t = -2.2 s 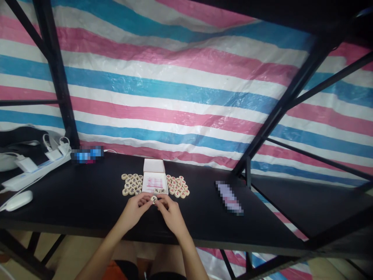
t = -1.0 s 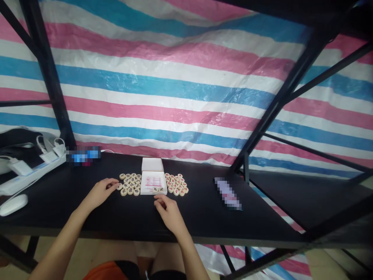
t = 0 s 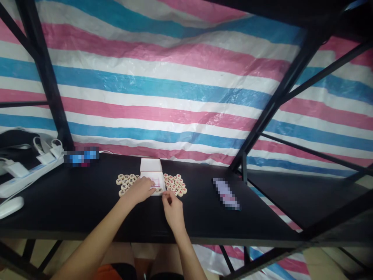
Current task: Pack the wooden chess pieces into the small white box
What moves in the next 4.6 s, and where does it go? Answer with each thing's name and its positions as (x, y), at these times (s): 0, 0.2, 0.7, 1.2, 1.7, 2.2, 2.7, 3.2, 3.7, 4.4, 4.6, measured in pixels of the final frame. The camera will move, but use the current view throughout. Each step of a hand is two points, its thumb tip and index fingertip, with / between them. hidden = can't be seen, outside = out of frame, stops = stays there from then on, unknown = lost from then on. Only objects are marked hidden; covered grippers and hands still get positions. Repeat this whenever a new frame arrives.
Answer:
round wooden chess piece, black character: (155, 190) (155, 188) (155, 185) (147, 204) (150, 200) (150, 200) (151, 203) (125, 185) (117, 187) stops
left hand: (155, 189)/(155, 192) (156, 190)/(154, 194) (155, 186)/(156, 187) (149, 202)/(147, 204) (149, 200)/(150, 202) (150, 204)/(149, 201) (152, 205)/(153, 200) (126, 188)/(125, 181) (118, 187)/(117, 185) (152, 208)/(156, 207) (149, 203)/(151, 199)
right hand: (165, 195)/(162, 195) (164, 195)/(160, 197) (162, 196)/(158, 198) (153, 205)/(149, 200) (153, 204)/(150, 203) (153, 203)/(152, 200) (155, 206)/(151, 201) (161, 199)/(156, 194) (162, 188)/(155, 187) (161, 192)/(158, 191) (157, 188)/(154, 186)

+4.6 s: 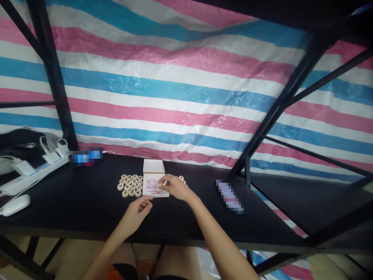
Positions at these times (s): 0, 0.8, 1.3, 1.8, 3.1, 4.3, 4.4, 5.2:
round wooden chess piece, black character: (160, 184) (156, 204) (155, 204) (155, 207) (120, 194) stops
folded red and white chessboard sheet: (153, 185) (153, 185) (153, 185) (153, 185) (153, 185) (154, 184) (154, 183) (156, 205)
left hand: (152, 204)/(154, 200) (154, 206)/(156, 205) (153, 207)/(154, 205) (156, 210)/(157, 207) (120, 198)/(119, 196) (116, 199)/(119, 194) (116, 199)/(118, 194) (154, 204)/(155, 196)
right hand: (160, 188)/(157, 187) (157, 207)/(155, 206) (157, 208)/(155, 201) (158, 210)/(156, 209) (160, 207)/(156, 204) (153, 184)/(152, 182) (154, 181)/(152, 181) (163, 197)/(167, 192)

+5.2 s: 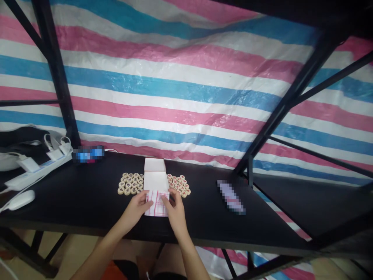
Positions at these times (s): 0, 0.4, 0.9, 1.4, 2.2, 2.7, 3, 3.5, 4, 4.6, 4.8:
folded red and white chessboard sheet: (156, 203) (156, 201) (155, 201) (159, 201) (162, 196) (157, 203) (156, 206) (158, 207) (158, 209) (157, 204) (156, 199)
left hand: (155, 202)/(156, 194) (154, 200)/(154, 191) (152, 198)/(154, 199) (157, 204)/(159, 199) (151, 195)/(148, 207) (155, 200)/(156, 202) (156, 202)/(159, 200) (158, 204)/(159, 205) (157, 204)/(158, 207) (151, 197)/(152, 199) (148, 194)/(152, 198)
right hand: (165, 196)/(168, 191) (159, 201)/(158, 198) (158, 202)/(155, 202) (160, 202)/(158, 193) (167, 198)/(164, 199) (168, 196)/(166, 188) (158, 203)/(155, 198) (164, 198)/(160, 203) (165, 196)/(161, 204) (166, 197)/(164, 209) (166, 197)/(159, 196)

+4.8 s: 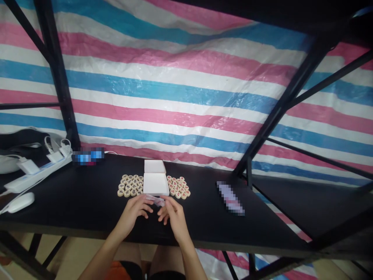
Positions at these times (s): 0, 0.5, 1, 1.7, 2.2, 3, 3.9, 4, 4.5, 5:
folded red and white chessboard sheet: (155, 201) (170, 183) (173, 171) stops
left hand: (148, 196)/(151, 200) (149, 198)/(149, 190) (152, 203)/(155, 202) (155, 206)/(158, 203) (156, 209)/(160, 205) (155, 207)/(159, 205) (154, 208)/(159, 207) (154, 208)/(159, 207) (156, 208)/(159, 210) (156, 208)/(159, 210)
right hand: (165, 199)/(158, 198) (174, 182)/(170, 180) (177, 169)/(177, 168) (182, 178)/(182, 174) (180, 180)/(179, 175) (165, 174)/(163, 170) (166, 169)/(163, 170) (175, 168)/(171, 168) (181, 176)/(179, 173) (180, 175)/(176, 174)

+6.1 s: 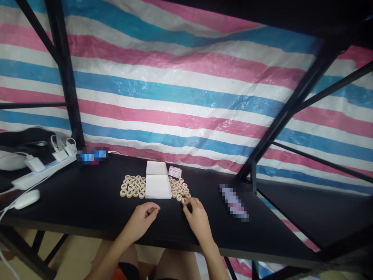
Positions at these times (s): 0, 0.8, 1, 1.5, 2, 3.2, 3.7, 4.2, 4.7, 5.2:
round wooden chess piece, red character: (184, 201) (157, 208) (160, 205) (158, 206) (158, 206) (157, 206) (156, 207) (156, 197) (148, 178) (148, 180)
left hand: (159, 210)/(161, 211) (157, 210)/(157, 210) (157, 207)/(157, 206) (158, 209)/(157, 208) (158, 207)/(156, 207) (158, 209)/(159, 204) (157, 210)/(158, 207) (157, 198)/(159, 198) (150, 178)/(151, 180) (156, 211)/(160, 210)
right hand: (186, 204)/(184, 206) (158, 210)/(156, 206) (159, 208)/(157, 207) (160, 207)/(158, 200) (159, 208)/(156, 205) (159, 212)/(158, 210) (159, 211)/(158, 210) (163, 209)/(161, 204) (171, 203)/(168, 203) (175, 206)/(173, 201)

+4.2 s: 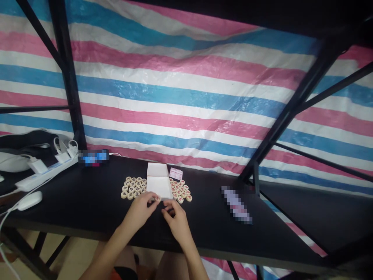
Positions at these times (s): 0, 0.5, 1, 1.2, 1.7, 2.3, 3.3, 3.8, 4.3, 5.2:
round wooden chess piece, red character: (157, 199) (149, 179) stops
round wooden chess piece, red character: (180, 200) (179, 201) (178, 202) (174, 206) (160, 208) (161, 209) (159, 206) (161, 208) (161, 212) (162, 207)
left hand: (158, 200)/(160, 200) (152, 179)/(153, 182) (157, 213)/(162, 212) (157, 209)/(161, 210) (160, 209)/(161, 208) (160, 207)/(162, 208) (158, 211)/(161, 205) (159, 209)/(162, 207) (158, 215)/(162, 215) (158, 205)/(161, 214)
right hand: (164, 211)/(163, 206) (173, 205)/(169, 205) (177, 208)/(175, 203) (174, 208)/(170, 205) (162, 211)/(161, 205) (163, 211)/(159, 209) (164, 210)/(160, 205) (163, 209)/(160, 208) (165, 214)/(162, 215) (162, 209)/(160, 217)

